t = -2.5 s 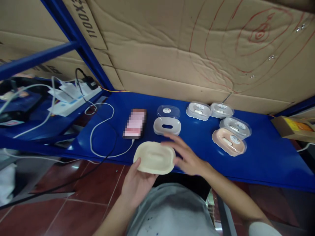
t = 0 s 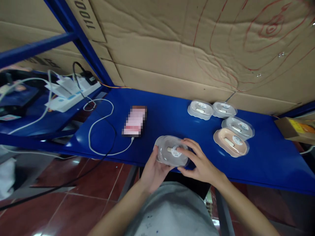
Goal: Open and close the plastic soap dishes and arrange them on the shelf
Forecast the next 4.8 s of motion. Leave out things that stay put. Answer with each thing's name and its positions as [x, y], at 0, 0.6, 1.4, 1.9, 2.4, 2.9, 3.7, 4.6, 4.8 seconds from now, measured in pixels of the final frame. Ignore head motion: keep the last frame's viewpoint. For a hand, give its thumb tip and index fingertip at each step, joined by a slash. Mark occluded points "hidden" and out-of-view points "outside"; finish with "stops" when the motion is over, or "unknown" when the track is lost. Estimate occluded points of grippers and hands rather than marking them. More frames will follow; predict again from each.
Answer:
cream soap dish base: [171, 153] [171, 140] [179, 106] stops
gray slotted soap tray: [171, 151] [171, 138] [179, 105] stops
clear soap dish lid: [173, 150] [171, 135] [178, 102] stops
cream soap dish base: [230, 144] [230, 144] [222, 146] [168, 162] [165, 157] [170, 160] [167, 161] [162, 152] [162, 152]
peach slotted soap tray: [231, 143] [231, 143] [221, 144] [167, 160] [165, 155] [170, 153] [165, 136] [165, 130] [165, 130]
clear soap dish lid: [233, 140] [233, 140] [223, 142] [174, 138] [169, 113] stops
cream soap dish base: [237, 130] [237, 130] [237, 130] [237, 130] [237, 130] [237, 130] [237, 130] [220, 149] [214, 153]
gray slotted soap tray: [238, 128] [238, 128] [238, 128] [238, 128] [238, 128] [238, 128] [238, 128] [220, 147] [213, 151]
clear soap dish lid: [239, 126] [239, 126] [239, 126] [239, 126] [239, 126] [239, 126] [239, 126] [221, 145] [216, 149]
left hand: [157, 144]/[171, 142] [156, 146]/[167, 144] [166, 156]/[177, 150] [167, 166]/[163, 145] [165, 168]/[163, 146] [168, 165]/[160, 142] [162, 173]/[164, 157] [186, 188]/[194, 174] [198, 184]/[202, 164]
right hand: [180, 167]/[176, 149] [173, 152]/[170, 132] [219, 154]/[223, 141] [172, 147]/[170, 134] [167, 149]/[162, 133] [175, 168]/[171, 153] [173, 147]/[170, 139] [216, 155]/[216, 140] [211, 162]/[209, 145]

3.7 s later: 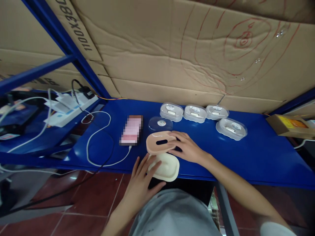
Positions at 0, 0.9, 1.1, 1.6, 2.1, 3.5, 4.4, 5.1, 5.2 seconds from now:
cream soap dish base: [164, 167] [158, 158] [158, 158] [158, 158] [158, 158] [158, 158] [158, 158] [154, 162] [156, 159]
peach slotted soap tray: [161, 142] [160, 136] stops
cream soap dish base: [231, 131] [214, 150] [209, 155] [201, 166] [201, 161] [194, 162] [191, 157] [185, 160] [185, 160]
gray slotted soap tray: [231, 130] [214, 148] [209, 153] [201, 165] [200, 159] [191, 137] stops
clear soap dish lid: [233, 127] [215, 146] [210, 151] [195, 130] [192, 122] stops
left hand: [161, 180]/[162, 163] [185, 192]/[191, 178] [197, 187]/[199, 166] [194, 178]/[198, 167] [194, 172]/[196, 165] [187, 178]/[191, 174] [179, 179]/[184, 175] [151, 174]/[143, 159] [152, 175]/[145, 159]
right hand: [170, 152]/[167, 144] [213, 157]/[211, 142] [209, 164]/[205, 147] [192, 138]/[190, 124] [205, 170]/[198, 157] [196, 187]/[189, 166] [192, 171]/[186, 157] [167, 175]/[162, 171] [168, 173]/[164, 173]

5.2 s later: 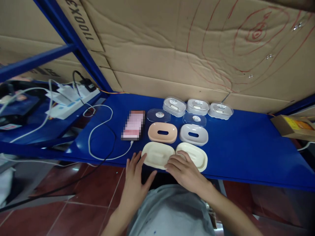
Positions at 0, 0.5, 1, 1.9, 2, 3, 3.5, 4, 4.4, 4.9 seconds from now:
cream soap dish base: [158, 155] [151, 158] [149, 153] [154, 148] [154, 148] [159, 148] [158, 146] [160, 134] [166, 120] [166, 120]
peach slotted soap tray: [162, 132] [162, 132] [155, 138] [155, 146] [154, 146] [159, 145] [157, 144] [160, 131] [166, 119] [166, 119]
clear soap dish lid: [158, 116] [158, 116] [158, 116] [159, 121] [161, 121] [162, 143] [161, 141] [160, 129] [166, 116] [166, 116]
cream soap dish base: [192, 157] [192, 157] [192, 157] [192, 157] [192, 157] [192, 157] [192, 157] [192, 157] [184, 153] [179, 163]
left hand: [153, 171]/[147, 155] [147, 163]/[146, 153] [146, 155]/[149, 148] [146, 148]/[151, 142] [145, 148]/[150, 141] [150, 148]/[159, 143] [149, 146]/[157, 142] [155, 147]/[153, 138] [157, 155]/[158, 145] [174, 168]/[172, 155]
right hand: [169, 169]/[165, 169] [158, 177]/[154, 180] [158, 150]/[154, 141] [159, 132]/[157, 115] [160, 132]/[159, 114] [161, 156]/[163, 135] [160, 165]/[159, 136] [161, 142]/[159, 124] [180, 162]/[179, 152] [190, 161]/[185, 147]

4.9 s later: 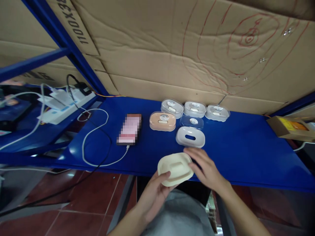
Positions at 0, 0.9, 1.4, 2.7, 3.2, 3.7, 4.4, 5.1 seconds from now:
cream soap dish base: [175, 168] [170, 161] [178, 166] [197, 128] [197, 128] [195, 126] [198, 129] [208, 125]
gray slotted soap tray: [190, 137] [170, 159] [178, 163] [197, 126] [197, 126] [195, 124] [198, 127] [208, 123]
clear soap dish lid: [192, 122] [191, 122] [187, 136] [198, 123] [198, 123] [196, 122] [199, 124] [209, 121]
cream soap dish base: [217, 115] [217, 115] [217, 115] [217, 115] [217, 155] [165, 153] [164, 151] [170, 160]
gray slotted soap tray: [218, 113] [218, 113] [218, 113] [217, 113] [216, 153] [165, 151] [164, 149] [170, 158]
clear soap dish lid: [218, 111] [218, 111] [218, 111] [217, 111] [217, 151] [165, 148] [164, 147] [170, 154]
left hand: [170, 173]/[169, 159] [158, 155]/[162, 149] [164, 155]/[171, 155] [163, 158]/[169, 152] [169, 164]/[173, 160] [164, 161]/[168, 149] [165, 159]/[167, 147] [166, 169]/[153, 143]
right hand: [187, 165]/[182, 151] [191, 136]/[187, 125] [187, 147]/[186, 130] [214, 121]/[217, 110] [213, 160]/[219, 150] [193, 132]/[194, 117] [198, 134]/[198, 120] [173, 172]/[166, 150]

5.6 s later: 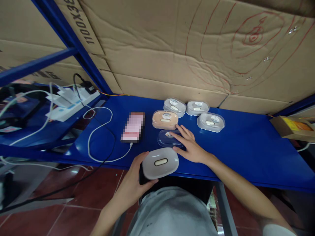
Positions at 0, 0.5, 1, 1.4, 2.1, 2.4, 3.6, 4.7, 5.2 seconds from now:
cream soap dish base: [210, 124] [210, 124] [210, 124] [210, 124] [210, 124] [210, 124] [202, 138] [200, 139] [204, 146]
gray slotted soap tray: [211, 123] [211, 123] [211, 123] [211, 123] [211, 123] [210, 122] [200, 136] [199, 136] [203, 141]
clear soap dish lid: [211, 120] [211, 120] [211, 120] [211, 120] [211, 120] [211, 120] [195, 119] [201, 123] [201, 123]
cream soap dish base: [160, 165] [170, 169] [172, 170] [173, 174] [171, 158] [173, 156] [171, 154] stops
gray slotted soap tray: [160, 163] [170, 165] [187, 150] [173, 146] [173, 132] stops
clear soap dish lid: [170, 138] [164, 118] stops
left hand: [154, 177]/[148, 154] [161, 180]/[153, 153] [162, 183]/[165, 162] [162, 188]/[166, 170] [162, 168]/[164, 156] [170, 169]/[174, 158] [186, 164]/[190, 154] [196, 169]/[200, 161] [200, 162]/[204, 153]
right hand: [173, 148]/[170, 133] [174, 183]/[166, 160] [190, 163]/[185, 147] [176, 160]/[170, 145] [186, 162]/[181, 145] [207, 128]/[206, 117] [189, 127]/[187, 114] [204, 145]/[200, 140] [212, 146]/[209, 146]

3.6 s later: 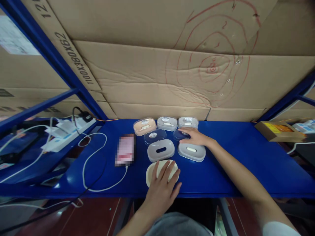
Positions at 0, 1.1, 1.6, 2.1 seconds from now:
cream soap dish base: [191, 152] [190, 153] [193, 160] [199, 174]
gray slotted soap tray: [191, 150] [190, 151] [194, 155] [199, 169]
left hand: [178, 181]/[181, 171] [188, 185]/[191, 177] [192, 178]/[194, 168] [188, 173]/[194, 171]
right hand: [180, 142]/[177, 130] [194, 159]/[191, 154] [201, 160]/[198, 160] [205, 172]/[203, 173]

